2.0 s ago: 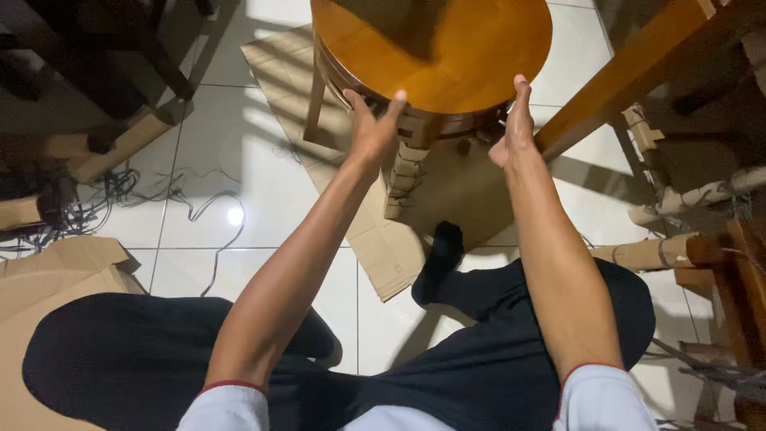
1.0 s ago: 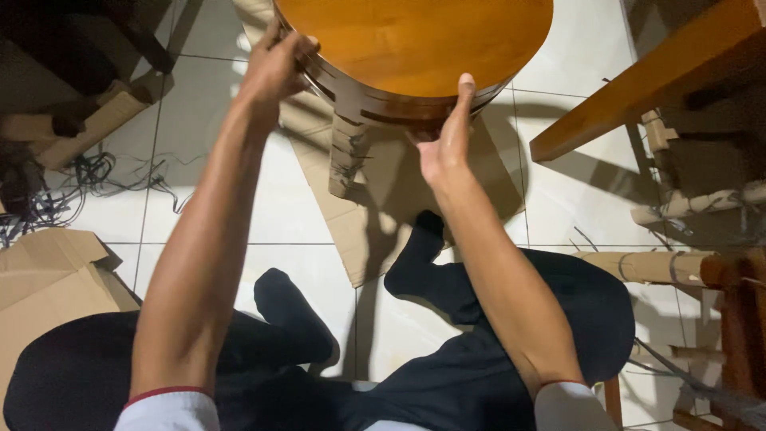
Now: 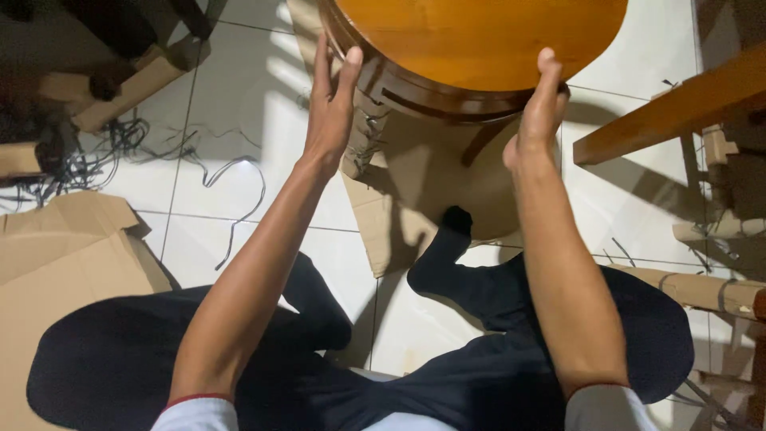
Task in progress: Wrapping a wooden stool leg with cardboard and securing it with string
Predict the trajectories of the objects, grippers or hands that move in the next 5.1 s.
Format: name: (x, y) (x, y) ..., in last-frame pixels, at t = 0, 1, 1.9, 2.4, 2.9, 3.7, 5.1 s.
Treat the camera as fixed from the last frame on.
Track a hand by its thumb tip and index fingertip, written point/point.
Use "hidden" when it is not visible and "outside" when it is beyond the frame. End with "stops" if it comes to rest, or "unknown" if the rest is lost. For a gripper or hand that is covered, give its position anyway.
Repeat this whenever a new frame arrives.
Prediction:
round wooden stool: (473, 50) (447, 48) (467, 56) (488, 49) (477, 31) outside outside
flat cardboard sheet: (425, 174) (425, 174) (425, 174) (436, 169) (417, 159) (388, 156) (408, 132)
left hand: (357, 63)/(324, 29) (352, 13)/outside (328, 45)/(305, 18) (376, 225)/(370, 231) (333, 195)/(328, 199) (279, 181)/(275, 175) (125, 188)/(115, 185)
right hand: (541, 57)/(543, 61) (584, 14)/(562, 16) (585, 38)/(559, 38) (598, 25)/(577, 25) (565, 20)/(551, 15) (494, 10)/(485, 35) (294, 146)/(281, 132)

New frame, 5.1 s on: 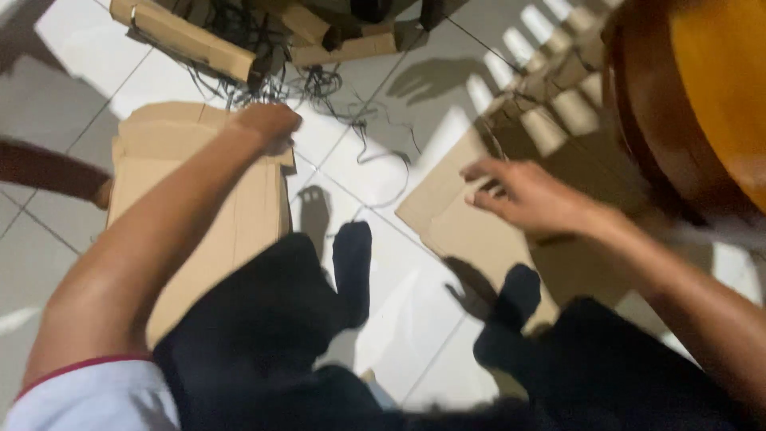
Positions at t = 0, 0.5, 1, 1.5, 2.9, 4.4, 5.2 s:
curled cardboard piece: (299, 22) (280, 4) (330, 37) (536, 295) (646, 302) (667, 307) (648, 272)
left hand: (287, 142)/(280, 135) (341, 81)/(325, 48) (337, 71)/(318, 23) (500, 265)/(488, 230) (574, 239)/(581, 223) (583, 243)/(595, 232) (572, 211)/(584, 196)
right hand: (477, 198)/(466, 175) (479, 235)/(474, 224) (498, 201)/(489, 183) (498, 290)/(512, 249) (651, 281)/(662, 268) (661, 267)/(713, 295) (654, 269)/(657, 260)

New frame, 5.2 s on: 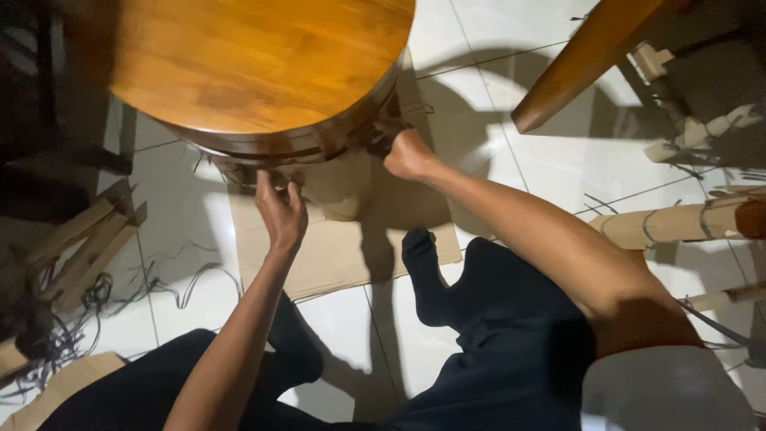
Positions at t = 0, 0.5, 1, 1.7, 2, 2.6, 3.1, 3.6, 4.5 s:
curled cardboard piece: (335, 186) (335, 186) (340, 189) (354, 184) (355, 183) (352, 189) (343, 183) (336, 185) (350, 182)
left hand: (291, 184)/(280, 170) (294, 180)/(280, 164) (309, 191)/(283, 172) (361, 165)/(328, 151) (365, 160)/(335, 149) (354, 159)/(344, 156) (348, 185)/(334, 174) (304, 180)/(310, 177) (360, 174)/(338, 157)
right hand: (386, 154)/(382, 147) (394, 157)/(393, 157) (387, 170)/(389, 162) (368, 149)/(370, 151) (357, 132)/(355, 133) (362, 171)/(369, 180) (355, 178)/(365, 175) (351, 151)/(349, 156) (397, 177)/(403, 175)

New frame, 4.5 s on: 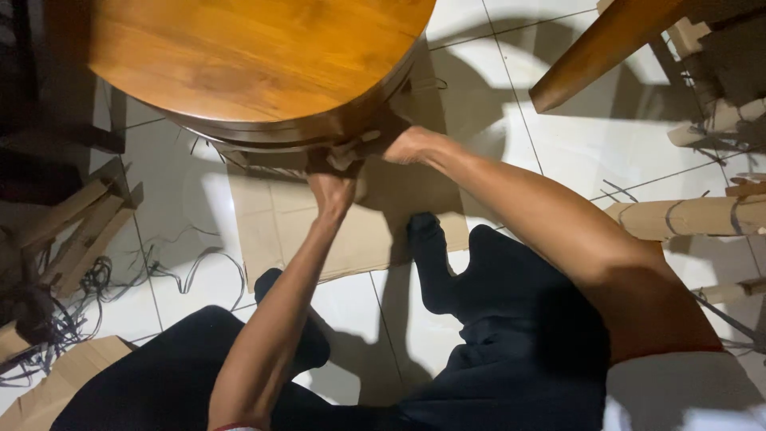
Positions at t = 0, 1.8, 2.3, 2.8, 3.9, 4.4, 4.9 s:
curled cardboard piece: (349, 162) (362, 129) (330, 157) (348, 163) stops
piece of black string: hidden hidden hidden (112, 281) outside (128, 279) (288, 188)
left hand: (361, 154)/(338, 135) (179, 231)/(174, 213) (220, 279)/(216, 271) (130, 283)/(117, 279) outside (85, 259)/(83, 214) (223, 190)/(213, 169)
right hand: (400, 157)/(406, 154) (412, 97)/(395, 97) (350, 139)/(343, 112) (394, 220)/(417, 222) (70, 302)/(50, 272) (136, 283)/(161, 294) (347, 184)/(347, 194)

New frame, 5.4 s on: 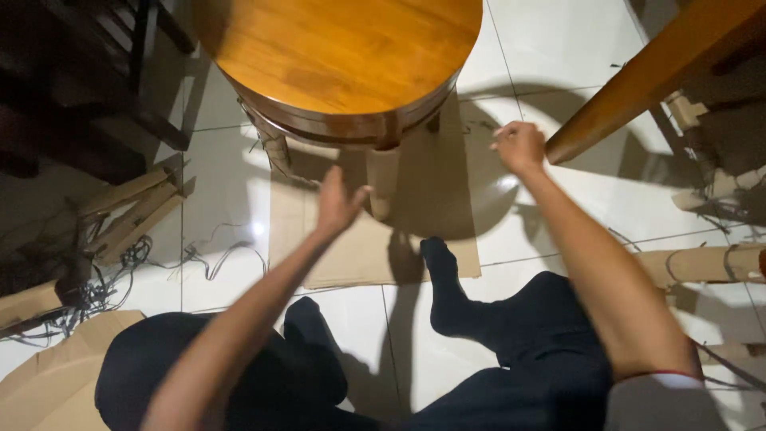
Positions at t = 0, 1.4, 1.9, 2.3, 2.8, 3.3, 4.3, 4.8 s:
piece of black string: (461, 139) (383, 169) (382, 173) (384, 176) (382, 191) (379, 183) (380, 179) (388, 179)
left hand: (366, 189)/(342, 170) (364, 165)/(354, 164) (358, 179)/(359, 175) (356, 181)/(360, 181) (367, 185)/(373, 191) (383, 184)/(372, 194) (383, 189)/(378, 189) (380, 189)/(381, 195)
right hand: (495, 142)/(495, 138) (363, 167)/(377, 153) (410, 189)/(410, 194) (404, 184)/(406, 184) (398, 190)/(393, 193) (388, 198)/(383, 199) (384, 180)/(385, 185) (403, 184)/(400, 181)

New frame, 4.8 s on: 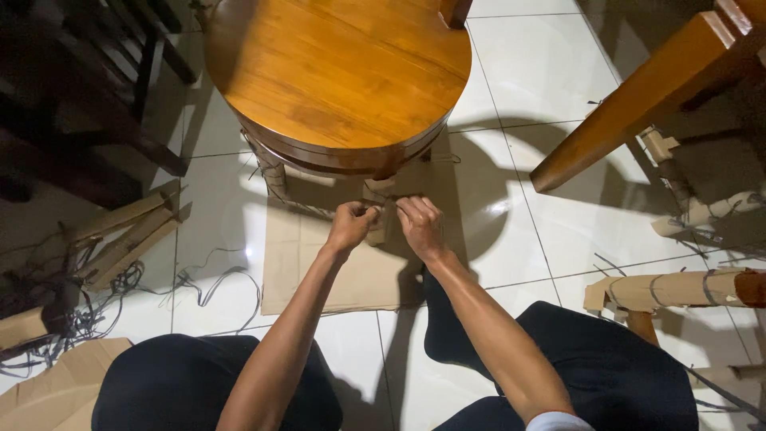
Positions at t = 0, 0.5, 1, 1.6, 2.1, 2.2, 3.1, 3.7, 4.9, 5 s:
left hand: (377, 212)/(378, 218) (379, 210)/(379, 213) (379, 212)/(380, 211) (377, 202)/(378, 204) (378, 201)/(375, 204) (374, 202)/(372, 204) (341, 217)/(340, 213) (361, 215)/(350, 205) (370, 226)/(346, 216) (372, 224)/(347, 214)
right hand: (399, 208)/(397, 206) (401, 202)/(398, 206) (402, 202)/(398, 205) (397, 201)/(396, 205) (401, 200)/(400, 213) (399, 198)/(399, 211) (400, 176)/(397, 176) (404, 174)/(400, 176) (402, 213)/(403, 218) (399, 211)/(400, 218)

